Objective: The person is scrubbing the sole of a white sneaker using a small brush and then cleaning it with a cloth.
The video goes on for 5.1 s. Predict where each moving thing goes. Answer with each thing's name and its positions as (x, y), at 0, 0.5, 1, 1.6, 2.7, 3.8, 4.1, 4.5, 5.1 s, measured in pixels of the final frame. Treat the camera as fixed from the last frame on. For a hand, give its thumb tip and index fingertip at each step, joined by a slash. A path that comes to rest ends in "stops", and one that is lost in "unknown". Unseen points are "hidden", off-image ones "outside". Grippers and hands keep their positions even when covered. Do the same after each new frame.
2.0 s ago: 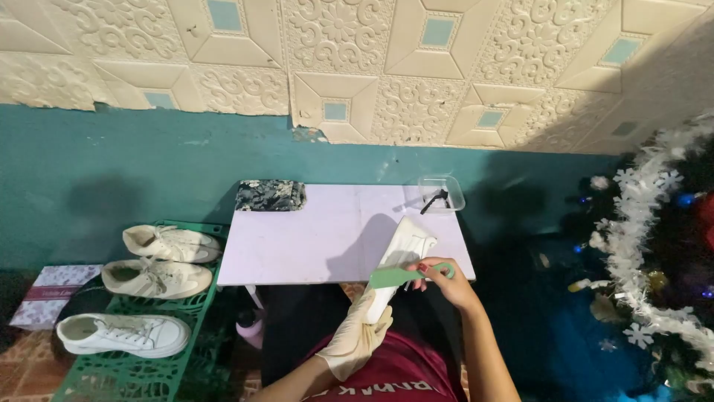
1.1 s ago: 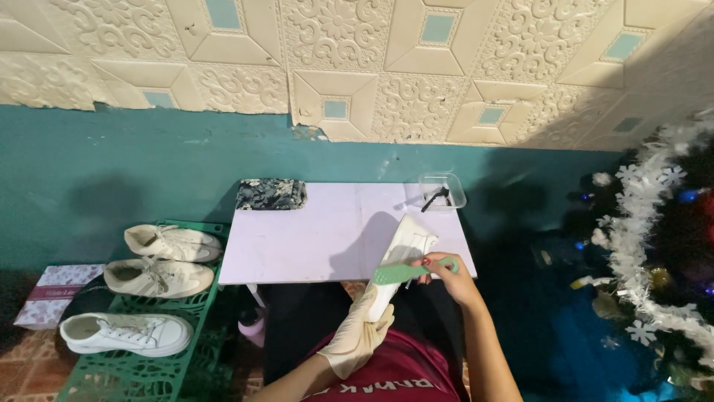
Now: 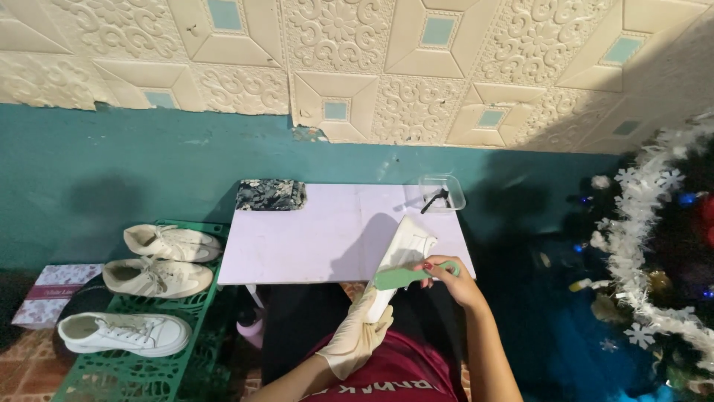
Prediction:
white sneaker: (397, 262) (398, 264) (397, 263) (397, 264) (397, 264) (397, 263) (396, 263) (395, 262) (382, 259)
green scrub brush: (414, 275) (418, 266) (426, 251) (423, 254) (423, 253) (432, 236) (429, 240) (436, 239) (423, 245)
left hand: (372, 295)/(370, 289) (371, 295)/(370, 289) (371, 293)/(370, 286) (371, 294)/(369, 287) (371, 293)/(369, 289) (370, 293)/(368, 287) (369, 292)/(369, 288) (364, 290)/(367, 288) (346, 284)/(389, 299)
right hand: (425, 265)/(412, 269) (429, 258)/(416, 262) (439, 246)/(426, 247) (436, 246)/(422, 250) (434, 246)/(424, 251) (445, 235)/(439, 234) (443, 239)/(435, 239) (452, 241)/(445, 240) (440, 242)/(428, 241)

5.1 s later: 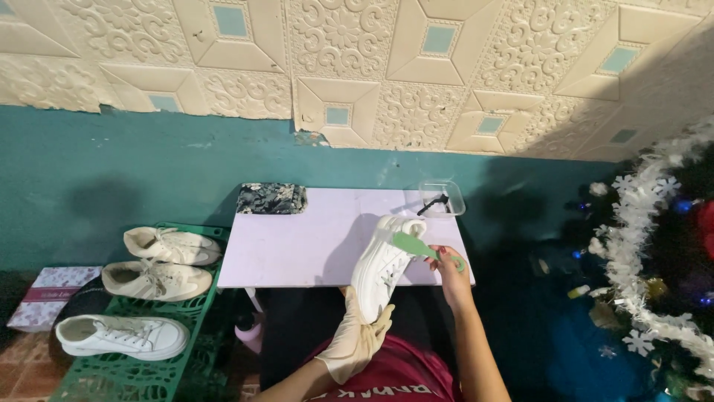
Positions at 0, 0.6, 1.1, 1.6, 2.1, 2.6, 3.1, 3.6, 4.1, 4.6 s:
white sneaker: (384, 264) (382, 262) (383, 261) (390, 262) (400, 263) stops
green scrub brush: (424, 250) (424, 252) (406, 277) (417, 267) (409, 300) (406, 295) (412, 278) (408, 288) (408, 285) (411, 293)
left hand: (348, 288)/(390, 304) (347, 289)/(383, 307) (352, 292)/(383, 302) (366, 295)/(375, 294) (369, 299)/(371, 291) (370, 300)/(370, 285) (370, 300)/(371, 286) (370, 302)/(371, 288) stops
right hand: (441, 247)/(429, 247) (440, 251)/(429, 250) (419, 268)/(410, 271) (431, 260)/(420, 261) (417, 283)/(409, 289) (417, 281)/(407, 289) (426, 267)/(418, 272) (418, 272)/(409, 280) (420, 272)/(412, 277) (422, 281)/(416, 289)

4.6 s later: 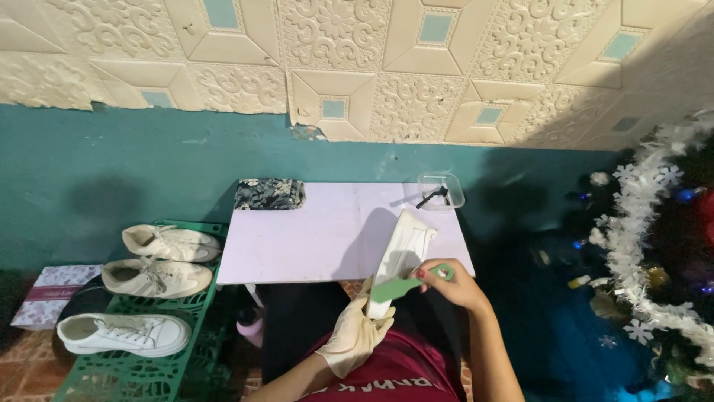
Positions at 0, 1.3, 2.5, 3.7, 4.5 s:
green scrub brush: (408, 285) (406, 279) (421, 256) (409, 266) (424, 246)
right hand: (419, 273)/(413, 281) (416, 263)/(409, 270) (435, 247)/(425, 252) (423, 252)/(413, 257) (435, 247)/(435, 247)

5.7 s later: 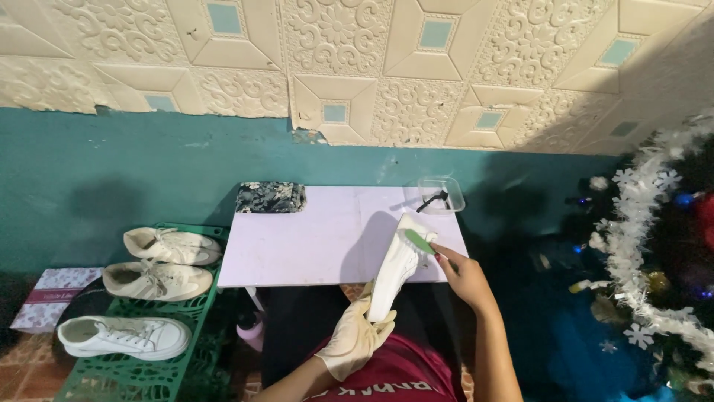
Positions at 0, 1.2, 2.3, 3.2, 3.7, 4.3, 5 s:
white sneaker: (398, 262) (398, 263) (389, 259) (382, 259) (382, 259) (371, 257) (371, 258)
green scrub brush: (426, 247) (439, 243) (412, 263) (392, 277) (394, 265) (386, 292) (375, 282)
left hand: (366, 298)/(376, 298) (366, 297)/(376, 297) (357, 287)/(366, 291) (345, 288)/(371, 294) (347, 290)/(371, 294) (337, 291)/(377, 299) (342, 294)/(375, 297)
right hand: (438, 258)/(431, 245) (450, 253)/(443, 243) (420, 270)/(419, 277) (401, 285)/(396, 288) (403, 273)/(397, 276) (397, 298)/(389, 296) (384, 291)/(392, 290)

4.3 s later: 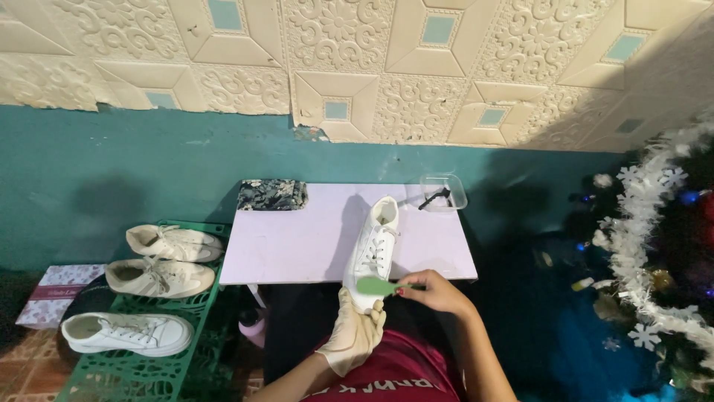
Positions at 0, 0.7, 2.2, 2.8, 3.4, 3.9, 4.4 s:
white sneaker: (373, 254) (373, 255) (373, 254) (375, 255) (370, 251) (380, 256) (398, 264)
green scrub brush: (387, 288) (376, 278) (374, 284) (380, 276) (405, 287) (409, 259) (422, 259)
left hand: (339, 288)/(379, 296) (344, 291)/(377, 294) (344, 290)/(378, 296) (347, 290)/(380, 293) (359, 287)/(373, 285) (365, 293)/(382, 293) (377, 295)/(381, 293)
right hand: (399, 294)/(391, 292) (385, 287)/(393, 286) (382, 288)/(395, 293) (391, 282)/(403, 285) (414, 291)/(416, 294) (420, 266)/(424, 272) (430, 264)/(433, 270)

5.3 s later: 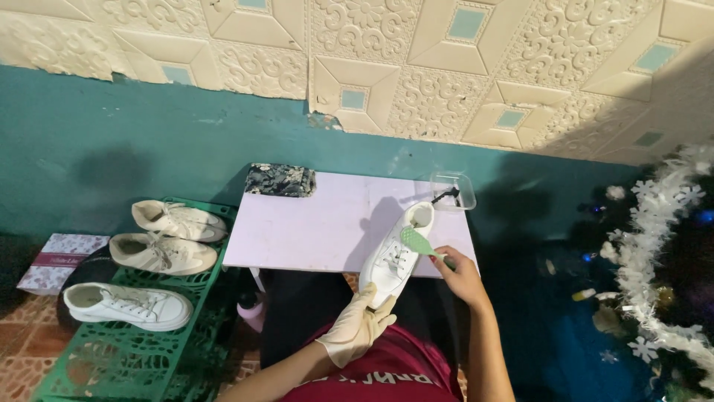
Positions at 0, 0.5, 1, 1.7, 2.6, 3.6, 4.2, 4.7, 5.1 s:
green scrub brush: (424, 247) (419, 262) (414, 264) (421, 244) (400, 263) (392, 250) (386, 256) (412, 244) (426, 255)
left hand: (371, 287)/(370, 286) (372, 290)/(380, 290) (371, 293)/(376, 288) (372, 291)/(388, 297) (372, 291)/(382, 290) (371, 294)/(374, 289) (371, 293)/(381, 289) (372, 292)/(380, 290) (371, 291)/(385, 295)
right hand: (433, 258)/(430, 256) (433, 272)/(422, 256) (427, 274)/(415, 257) (430, 257)/(425, 239) (410, 273)/(400, 253) (404, 266)/(397, 246) (395, 269)/(389, 251) (419, 257)/(415, 238) (436, 265)/(427, 250)

